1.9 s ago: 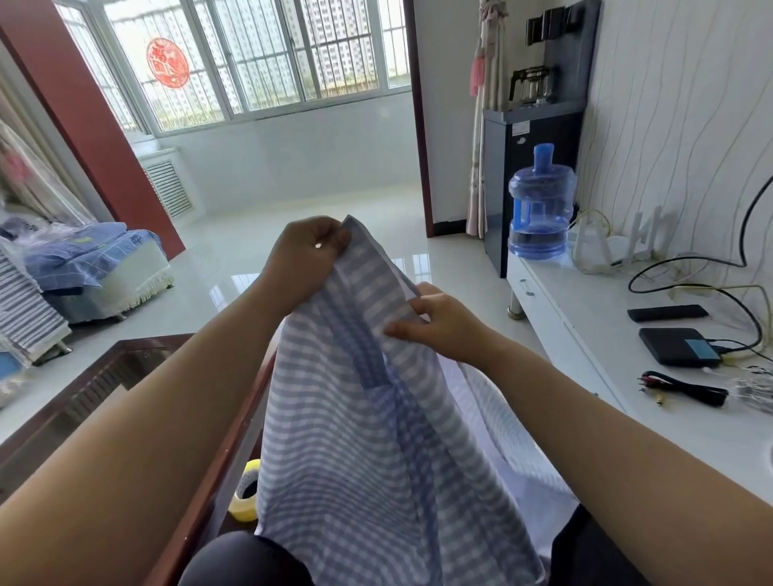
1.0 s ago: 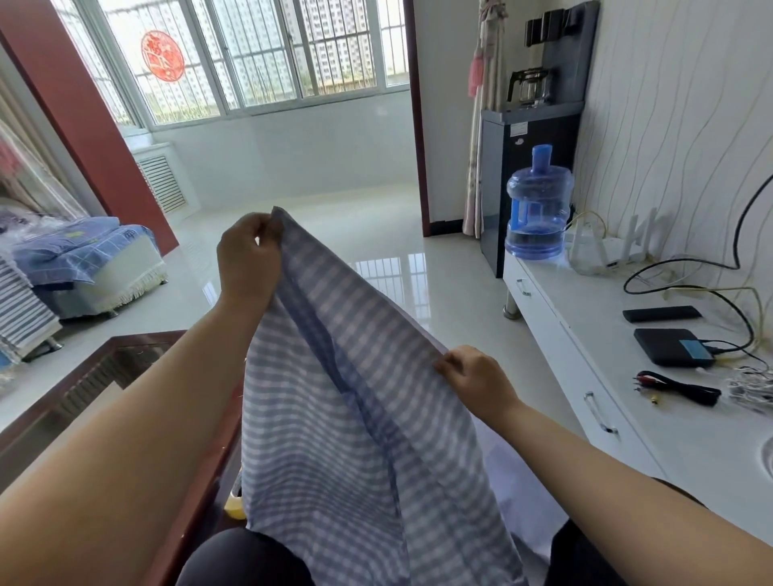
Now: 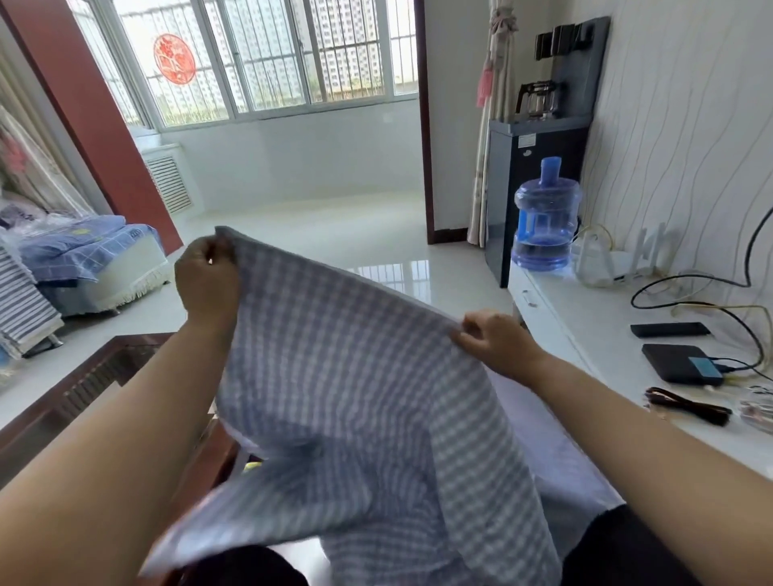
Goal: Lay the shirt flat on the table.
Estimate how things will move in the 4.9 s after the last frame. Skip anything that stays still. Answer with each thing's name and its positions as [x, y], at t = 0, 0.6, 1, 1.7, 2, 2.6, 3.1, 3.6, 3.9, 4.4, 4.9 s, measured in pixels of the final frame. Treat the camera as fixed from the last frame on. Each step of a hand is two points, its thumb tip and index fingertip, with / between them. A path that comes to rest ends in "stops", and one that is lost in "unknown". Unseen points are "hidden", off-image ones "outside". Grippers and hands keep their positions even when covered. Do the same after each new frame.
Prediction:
blue and white checked shirt: [374, 429] [371, 419] [395, 398] [391, 396] [410, 445] [420, 455] [411, 458] [417, 463] [420, 464] [413, 461] [404, 462]
left hand: [218, 230]/[230, 246] [236, 182]/[244, 213] [232, 242]/[245, 254] [189, 233]/[190, 238] [376, 255]/[350, 208] [413, 335]/[409, 346] [390, 338]/[382, 354] [403, 354]/[402, 372] [399, 349]/[400, 370] [379, 348]/[377, 369] [386, 350]/[391, 360]
right hand: [450, 330]/[469, 343] [465, 371]/[486, 393] [505, 263]/[531, 269] [481, 268]/[489, 282] [437, 293]/[444, 310] [453, 366]/[444, 349] [432, 378]/[444, 361] [469, 339]/[484, 348] [421, 356]/[409, 378] [461, 362]/[480, 387] [463, 405]/[486, 410]

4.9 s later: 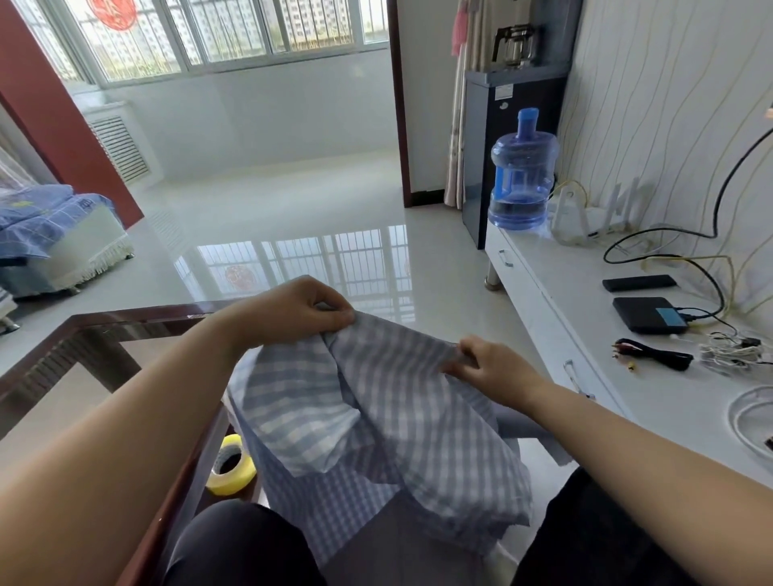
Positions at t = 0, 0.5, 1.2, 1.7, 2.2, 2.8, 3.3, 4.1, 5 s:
blue and white checked shirt: [380, 425] [372, 424] [377, 379] [362, 344] [377, 318] [373, 359] [391, 393] [393, 430] [341, 470]
left hand: [357, 314]/[363, 324] [328, 312]/[330, 314] [230, 287]/[239, 283] [198, 183]/[210, 178] [216, 193]/[235, 185] [228, 225]/[240, 235] [393, 236]/[397, 210] [351, 286]/[319, 289] [271, 385]/[239, 390]
right hand: [439, 366]/[463, 370] [480, 369]/[486, 387] [412, 221]/[428, 238] [469, 174]/[479, 143] [469, 120]/[490, 133] [459, 187]/[476, 206] [368, 231]/[377, 244] [411, 338]/[404, 289] [396, 390]/[403, 387]

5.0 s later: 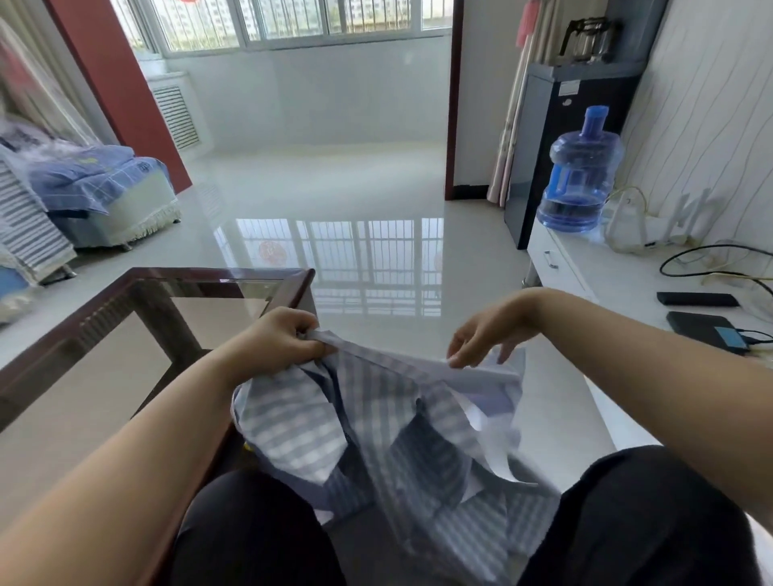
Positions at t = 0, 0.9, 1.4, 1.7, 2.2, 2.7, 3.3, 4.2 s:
blue and white checked shirt: [393, 435] [378, 439] [395, 417] [410, 422] [419, 428] [422, 439] [413, 411] [443, 368]
left hand: [333, 347]/[306, 347] [334, 375]/[311, 371] [350, 332]/[333, 329] [379, 331]/[355, 327] [397, 342]/[374, 336] [397, 357]/[389, 349] [365, 310]/[334, 298] [346, 211]/[327, 221]
right hand: [453, 368]/[456, 367] [317, 343]/[319, 347] [347, 321]/[373, 321] [376, 315]/[377, 313] [384, 325]/[377, 324] [381, 339]/[379, 351] [431, 333]/[445, 323] [507, 279]/[516, 255]

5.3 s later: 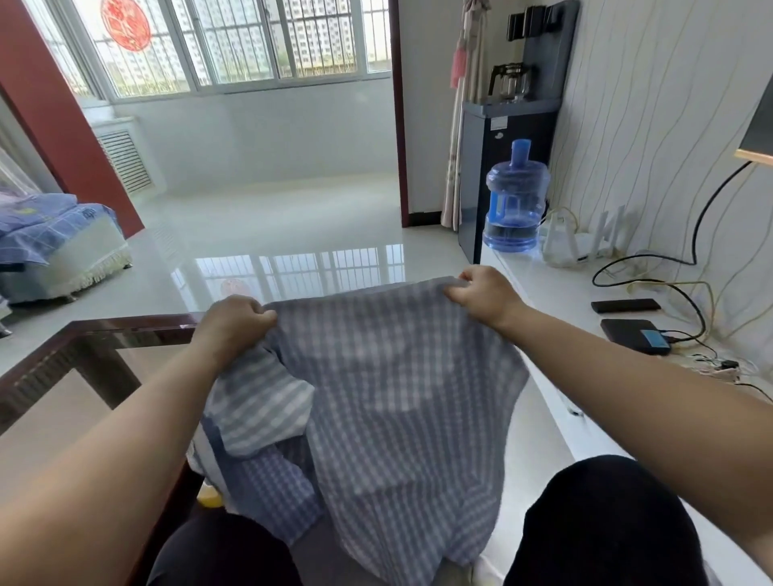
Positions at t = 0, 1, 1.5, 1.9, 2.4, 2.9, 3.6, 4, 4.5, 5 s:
blue and white checked shirt: [380, 417] [376, 449] [380, 460] [361, 431] [363, 469] [361, 431] [384, 416] [390, 422] [391, 309] [389, 372]
left hand: [274, 313]/[254, 332] [358, 346]/[337, 361] [358, 364]/[337, 373] [341, 344]/[340, 347] [354, 396]/[362, 389] [336, 363]/[341, 364] [354, 318]/[339, 325] [358, 327]/[349, 327] [177, 177]/[165, 204] [334, 224]/[309, 211]
right hand: [440, 285]/[453, 296] [430, 319]/[463, 333] [417, 359]/[410, 375] [400, 296]/[412, 283] [359, 348]/[337, 370] [391, 272]/[381, 268] [427, 261]/[432, 257] [437, 283]/[434, 284] [630, 125]/[626, 129] [414, 227]/[419, 227]

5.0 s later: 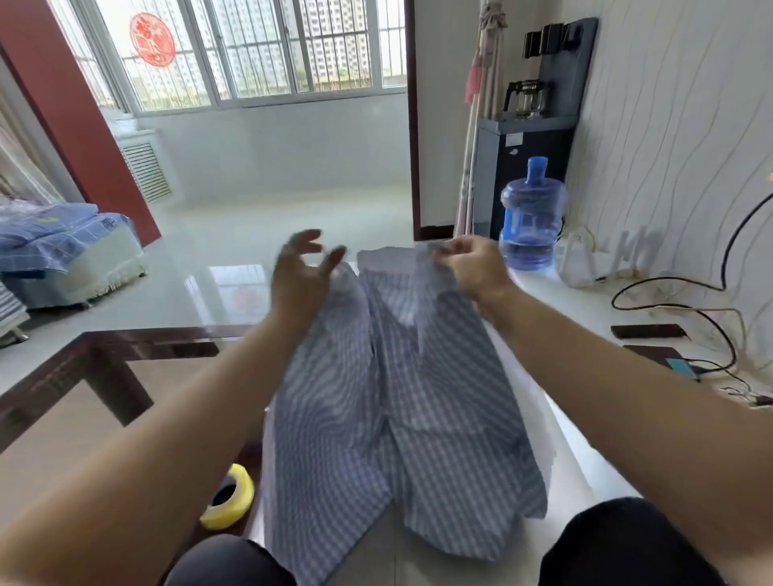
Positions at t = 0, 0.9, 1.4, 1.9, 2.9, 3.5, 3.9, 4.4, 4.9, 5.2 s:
blue and white checked shirt: [399, 405] [366, 441] [341, 458] [340, 466] [347, 462] [381, 439] [378, 448] [393, 439] [390, 450] [385, 468]
left hand: [344, 248]/[320, 234] [280, 342]/[284, 349] [332, 406]/[304, 352] [314, 404]/[305, 420] [269, 396]/[273, 403] [286, 401]/[287, 417] [296, 394]/[297, 421] [289, 402]/[284, 418] [283, 403]/[270, 422] [271, 403]/[269, 419]
right hand: [428, 251]/[433, 252] [433, 417]/[439, 379] [379, 415]/[378, 420] [355, 397]/[373, 387] [435, 432]/[429, 430] [459, 315]/[444, 304] [393, 310]/[396, 312] [466, 227]/[467, 229] [495, 236]/[490, 226] [470, 297]/[472, 330]

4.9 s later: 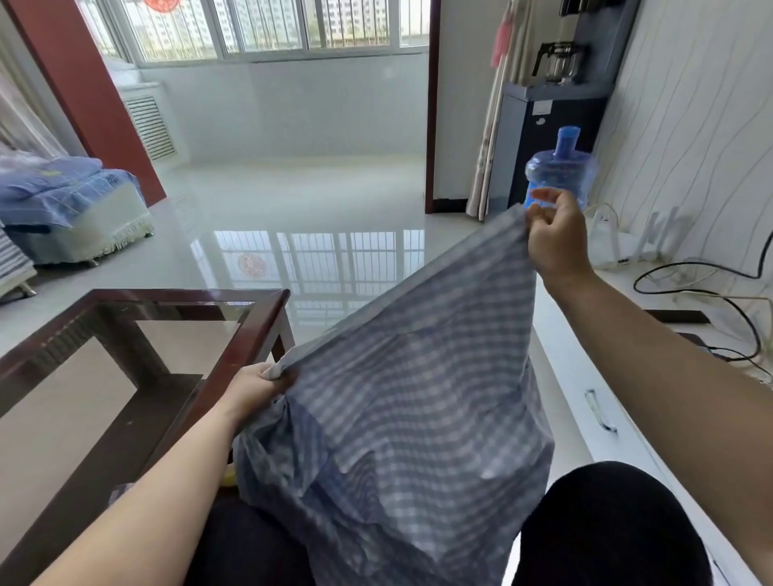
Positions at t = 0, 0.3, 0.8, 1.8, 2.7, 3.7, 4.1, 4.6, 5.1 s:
blue and white checked shirt: [411, 423] [404, 440] [417, 421] [417, 455] [400, 452] [445, 453] [430, 449] [430, 482] [414, 520]
left hand: [300, 370]/[286, 388] [288, 369]/[287, 386] [283, 374]/[270, 402] [375, 330]/[383, 325] [288, 339]/[296, 333] [395, 320]/[384, 333] [350, 293]/[339, 299] [327, 302]/[313, 318] [355, 369]/[344, 323]
right hand: [536, 206]/[531, 195] [501, 271]/[498, 305] [489, 215]/[481, 230] [392, 271]/[382, 275] [501, 356]/[498, 364] [365, 372]/[355, 295] [387, 310]/[389, 321] [355, 366]/[360, 374] [376, 385]/[372, 368]

